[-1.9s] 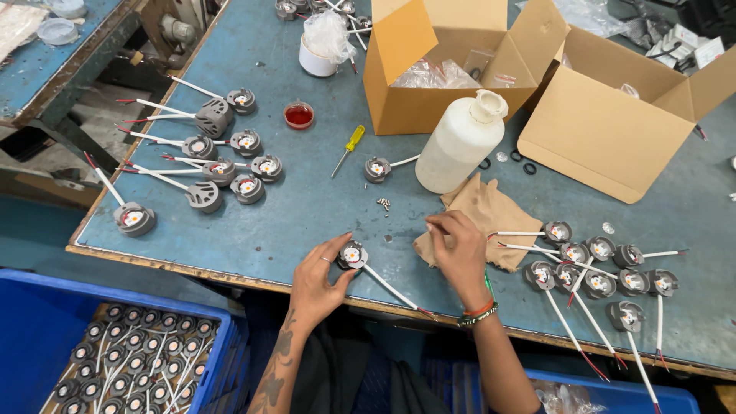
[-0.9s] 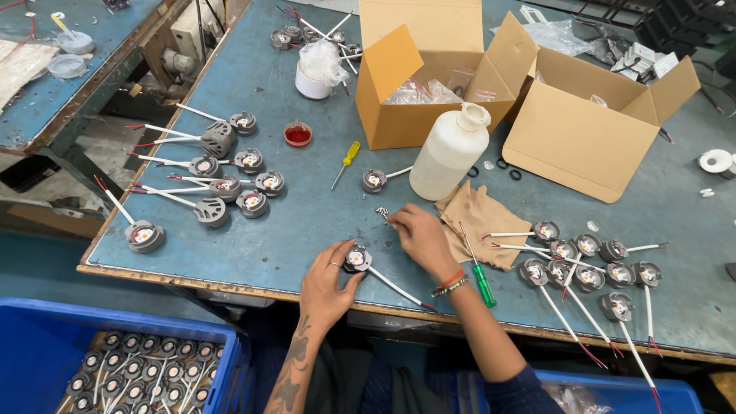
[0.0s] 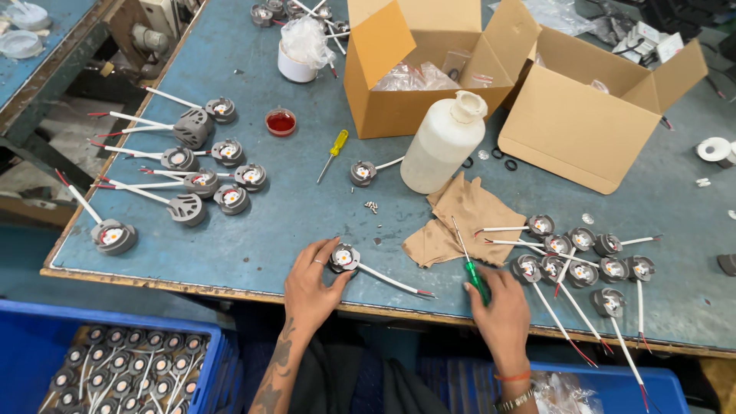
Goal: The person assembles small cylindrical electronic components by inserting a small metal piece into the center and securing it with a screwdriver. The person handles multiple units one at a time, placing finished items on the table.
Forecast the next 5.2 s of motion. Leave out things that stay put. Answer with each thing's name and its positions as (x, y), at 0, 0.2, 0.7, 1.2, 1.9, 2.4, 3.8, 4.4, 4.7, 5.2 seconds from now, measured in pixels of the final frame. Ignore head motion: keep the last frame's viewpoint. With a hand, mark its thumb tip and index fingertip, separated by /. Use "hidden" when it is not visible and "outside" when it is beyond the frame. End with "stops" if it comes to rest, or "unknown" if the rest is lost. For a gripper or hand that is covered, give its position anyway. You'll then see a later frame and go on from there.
round grey LED module with white cable: (343, 259) (337, 256) (328, 248) (329, 247) (329, 246) (330, 249) stops
green-handled screwdriver: (469, 263) (487, 271) (323, 127) (309, 94) (401, 226) (391, 250) (438, 226) stops
left hand: (348, 274)/(337, 238) (341, 272)/(333, 237) (335, 262)/(322, 227) (335, 262)/(323, 227) (336, 260)/(324, 228) (337, 263)/(324, 231) (336, 264)/(326, 231) stops
right hand: (469, 285)/(478, 267) (497, 289)/(504, 271) (342, 134)/(343, 119) (328, 98)/(329, 89) (433, 226)/(433, 212) (419, 252)/(420, 238) (454, 228)/(456, 213) (447, 247)/(440, 238) (396, 224)/(390, 220) (386, 232)/(383, 229)

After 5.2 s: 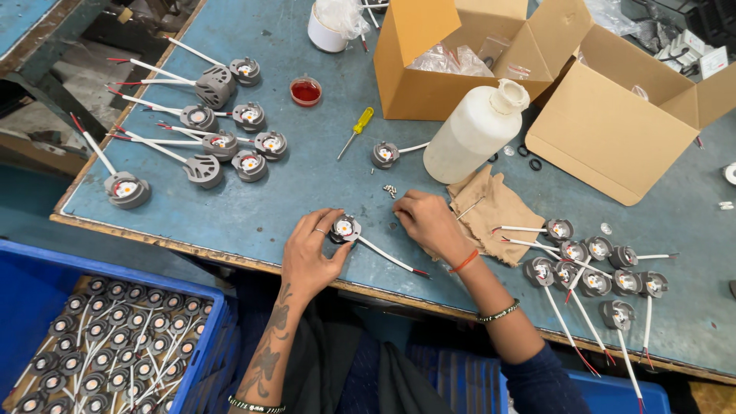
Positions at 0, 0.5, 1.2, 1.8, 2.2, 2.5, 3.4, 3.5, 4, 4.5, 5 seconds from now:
round grey LED module with white cable: (344, 229) (343, 228) (342, 228) (342, 229) (343, 228) (343, 228) (348, 233) (353, 236) (361, 238) (367, 240) (366, 242)
green-handled screwdriver: (459, 216) (459, 216) (459, 216) (459, 216) (459, 216) (459, 216) (462, 227) (463, 228) (465, 235) (434, 228) (406, 227)
tiny metal screw: (394, 210) (353, 232) hidden hidden hidden hidden hidden hidden hidden hidden hidden
left hand: (348, 244)/(341, 210) (348, 245)/(341, 211) (347, 245)/(339, 211) (348, 246)/(339, 211) (349, 246)/(340, 211) (349, 245)/(340, 211) (354, 249)/(346, 218) (358, 250)/(350, 219) (366, 255)/(360, 220) (381, 254)/(378, 229) (375, 250)/(372, 236)
right hand: (399, 214)/(396, 211) (364, 235)/(358, 229) (356, 235)/(347, 215) (360, 235)/(356, 230) (360, 234)/(357, 229) (360, 235)/(357, 229) (481, 229)/(476, 216) (499, 226)/(496, 215) (465, 245)/(472, 226) (454, 246)/(422, 232) (425, 240)/(409, 231)

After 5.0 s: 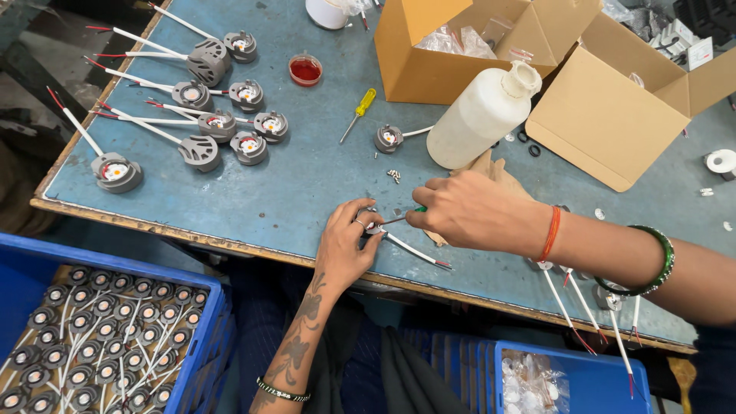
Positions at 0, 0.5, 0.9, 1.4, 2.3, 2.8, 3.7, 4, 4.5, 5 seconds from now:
green-handled screwdriver: (419, 212) (415, 215) (415, 211) (437, 212) hidden hidden hidden hidden hidden (437, 227)
left hand: (380, 236)/(377, 222) (379, 235)/(375, 224) (379, 234)/(375, 222) (378, 232)/(373, 219) (375, 235)/(371, 208) (373, 235)/(370, 208) (373, 236)/(369, 208) (373, 235)/(370, 208) (374, 235)/(367, 202) (376, 237)/(360, 203)
right hand: (436, 225)/(419, 216) (430, 225)/(413, 216) (436, 223)/(419, 215) (446, 224)/(434, 210) (383, 230)/(377, 223) (381, 229)/(375, 224) (381, 232)/(376, 224) (383, 232)/(382, 224) (381, 230)/(384, 218) (463, 244)/(461, 226)

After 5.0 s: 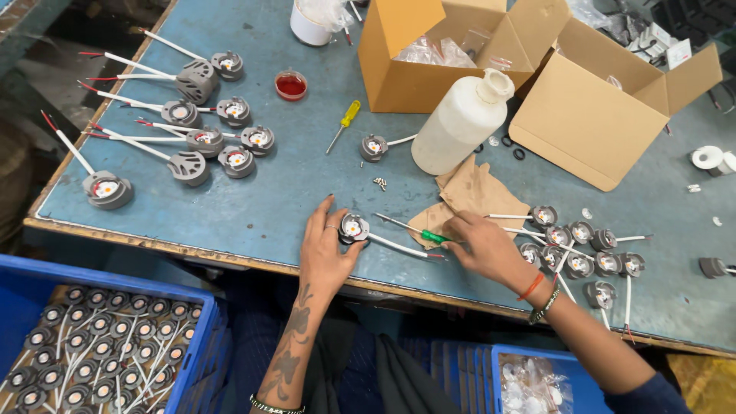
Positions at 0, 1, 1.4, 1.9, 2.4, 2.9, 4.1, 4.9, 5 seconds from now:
round grey LED module with white cable: (353, 228) (364, 236) (369, 240) (374, 244) stops
green-handled screwdriver: (422, 232) (462, 232) (507, 204) (441, 238) (436, 236) (426, 236) (418, 230) (421, 230) (424, 233)
tan cloth rag: (471, 201) (451, 218) (453, 196) stops
right hand: (447, 248)/(445, 230) (477, 238)/(462, 224) (522, 212)/(502, 203) (456, 252)/(430, 241) (452, 247)/(431, 242) (442, 246)/(430, 240) (438, 228)/(432, 219) (439, 236)/(436, 225) (437, 244)/(446, 228)

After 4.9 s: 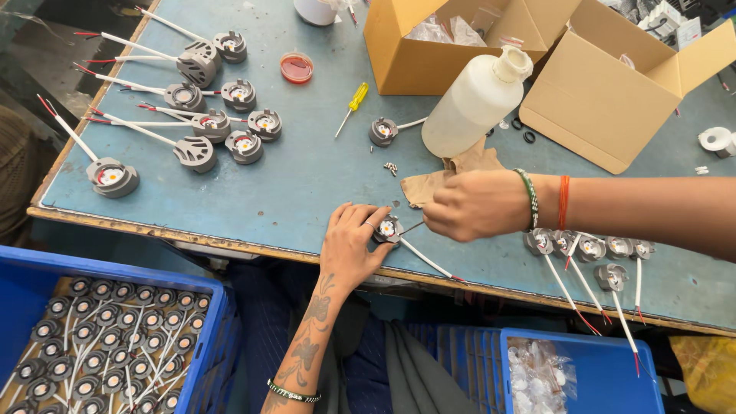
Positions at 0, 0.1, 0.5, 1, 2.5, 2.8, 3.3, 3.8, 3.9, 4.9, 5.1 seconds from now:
green-handled screwdriver: (437, 216) (440, 219) (444, 215) (448, 219) stops
right hand: (455, 221)/(453, 211) (453, 229)/(463, 213) (451, 222)/(423, 203) (448, 231)/(457, 212) (444, 237)/(443, 205) (457, 228)/(444, 218) (450, 221)/(450, 226) (466, 222)/(447, 210) (466, 229)/(441, 215) (468, 219)/(441, 208) (466, 225)/(439, 210)

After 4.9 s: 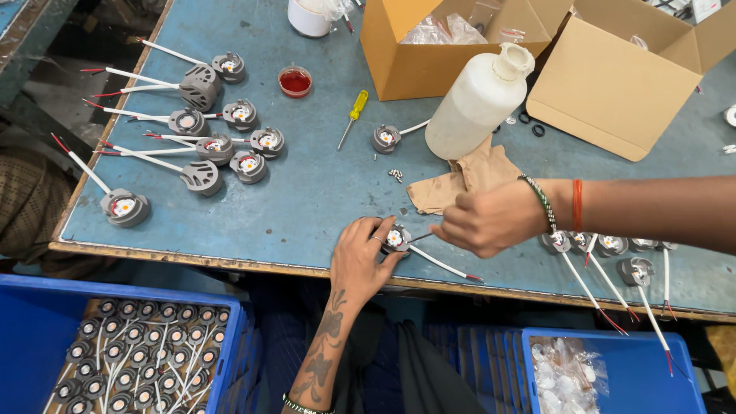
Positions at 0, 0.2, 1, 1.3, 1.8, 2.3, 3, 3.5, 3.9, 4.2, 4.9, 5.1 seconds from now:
round grey LED module with white cable: (396, 239) (395, 235) (393, 237) (394, 234) (395, 236) (393, 234) (398, 240) (397, 236) (397, 240) (397, 239) (377, 231) (362, 215)
green-handled screwdriver: (447, 228) (447, 229) (442, 220) (442, 223) (454, 216) (447, 227) (448, 226) (455, 224) (458, 225) (450, 228) (459, 241) (443, 234)
left hand: (402, 255)/(393, 218) (400, 250)/(391, 214) (399, 251)/(391, 216) (397, 248)/(389, 213) (400, 251)/(392, 215) (400, 250)/(390, 213) (403, 253)/(393, 217) (404, 250)/(393, 214) (404, 254)/(394, 219) (404, 254)/(394, 218) (384, 251)/(383, 214) (365, 226)/(367, 194)
right hand: (469, 225)/(440, 215) (468, 231)/(439, 217) (462, 216)/(440, 206) (453, 229)/(441, 217) (463, 224)/(453, 213) (467, 230)/(444, 218) (468, 224)/(442, 213) (449, 221)/(454, 225) (467, 235)/(461, 221) (468, 226)/(460, 215) (464, 244)/(455, 251) (450, 245)/(436, 247)

